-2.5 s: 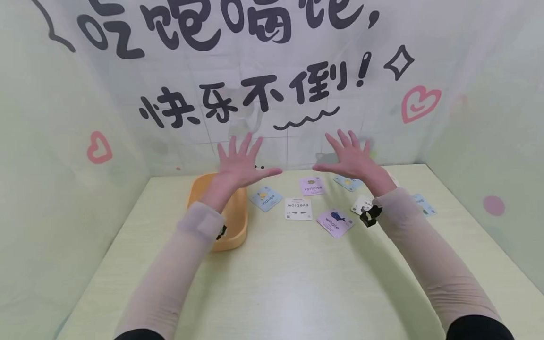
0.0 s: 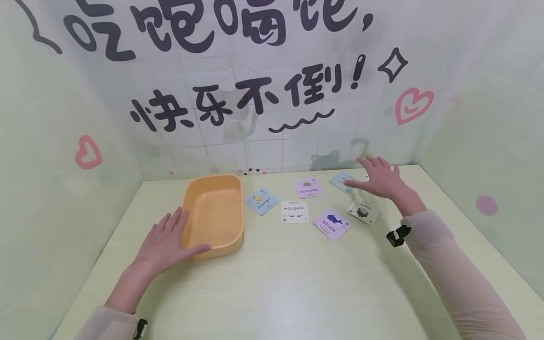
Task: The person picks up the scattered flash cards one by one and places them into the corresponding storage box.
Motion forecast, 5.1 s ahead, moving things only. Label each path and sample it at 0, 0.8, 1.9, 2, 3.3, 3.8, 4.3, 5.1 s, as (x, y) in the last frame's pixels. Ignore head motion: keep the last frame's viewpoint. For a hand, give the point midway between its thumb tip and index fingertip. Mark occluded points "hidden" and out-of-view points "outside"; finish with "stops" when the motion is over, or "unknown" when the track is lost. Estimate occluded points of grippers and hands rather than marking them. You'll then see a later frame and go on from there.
white shoulder flash card: hidden (375, 180) (375, 180) (375, 180) (380, 186) (384, 182) (362, 179) (323, 174)
right hand: (344, 170) (361, 173) (371, 180) (371, 180) (382, 185) (390, 180) unknown

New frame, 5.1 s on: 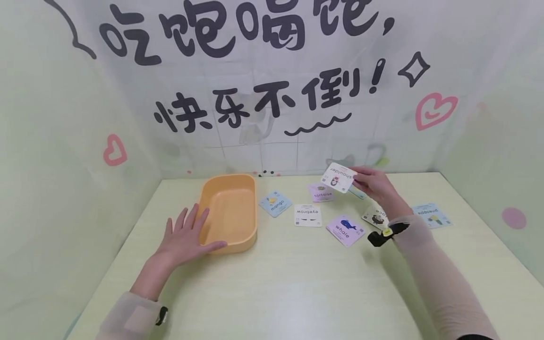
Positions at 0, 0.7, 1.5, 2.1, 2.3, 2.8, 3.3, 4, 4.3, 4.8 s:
white shoulder flash card: (338, 178) (293, 180) (260, 190) (245, 193) (240, 198) (235, 224) stops
left hand: (208, 224) (212, 215) (189, 218) stops
right hand: (343, 172) (300, 172) (266, 180) (249, 183) (243, 185) (239, 191) (255, 190) (284, 200) (301, 202) (321, 206)

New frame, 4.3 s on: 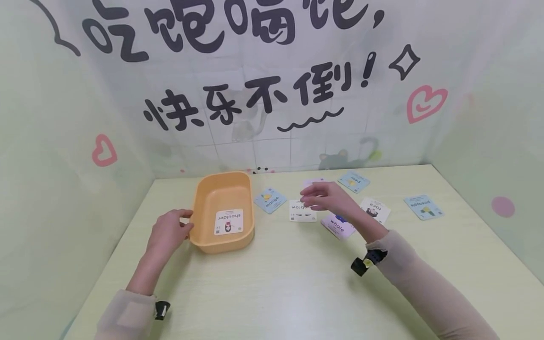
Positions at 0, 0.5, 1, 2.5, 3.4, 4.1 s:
right hand: (294, 198) (315, 201) (336, 202) (407, 199) (416, 196) (427, 197)

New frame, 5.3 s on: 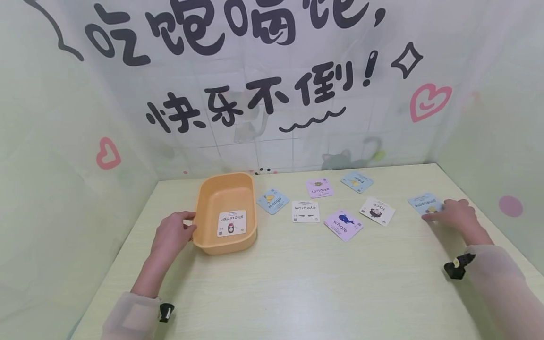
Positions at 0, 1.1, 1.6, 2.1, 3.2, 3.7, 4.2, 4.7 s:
blue pineapple flash card: (428, 205) (428, 202) (424, 198) (419, 195) (384, 183) (366, 181) (351, 182) (336, 183)
right hand: (429, 214) (433, 203) (431, 200) (426, 195) (389, 181) (370, 178) (356, 178) (339, 178)

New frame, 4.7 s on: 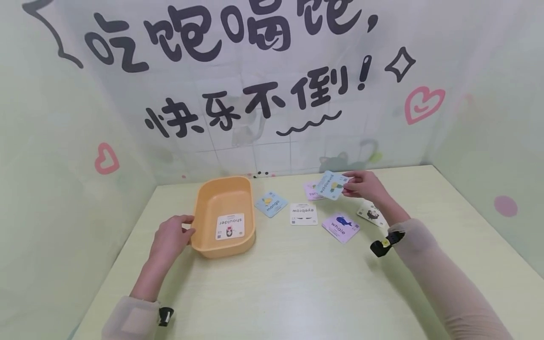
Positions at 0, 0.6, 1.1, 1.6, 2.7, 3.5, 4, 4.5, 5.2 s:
blue pineapple flash card: (332, 185) (312, 187) (298, 189) (280, 192) (240, 198) (225, 216) (226, 222) (229, 232) (229, 232)
right hand: (336, 180) (316, 181) (299, 183) (283, 184) (244, 190) (227, 206) (225, 212) (228, 215) (237, 217)

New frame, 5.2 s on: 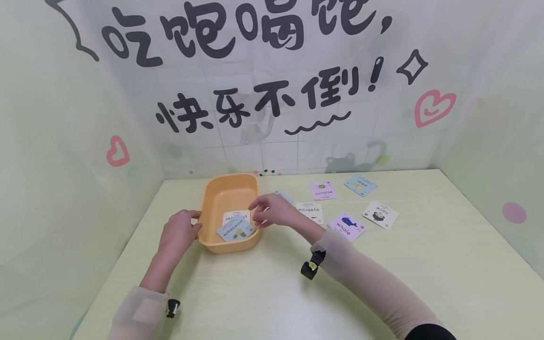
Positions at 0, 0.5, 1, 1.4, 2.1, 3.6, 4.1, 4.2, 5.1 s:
right hand: (244, 213) (261, 211) (287, 208) (311, 204) (350, 201) (385, 201) (385, 201) (385, 201) (383, 218)

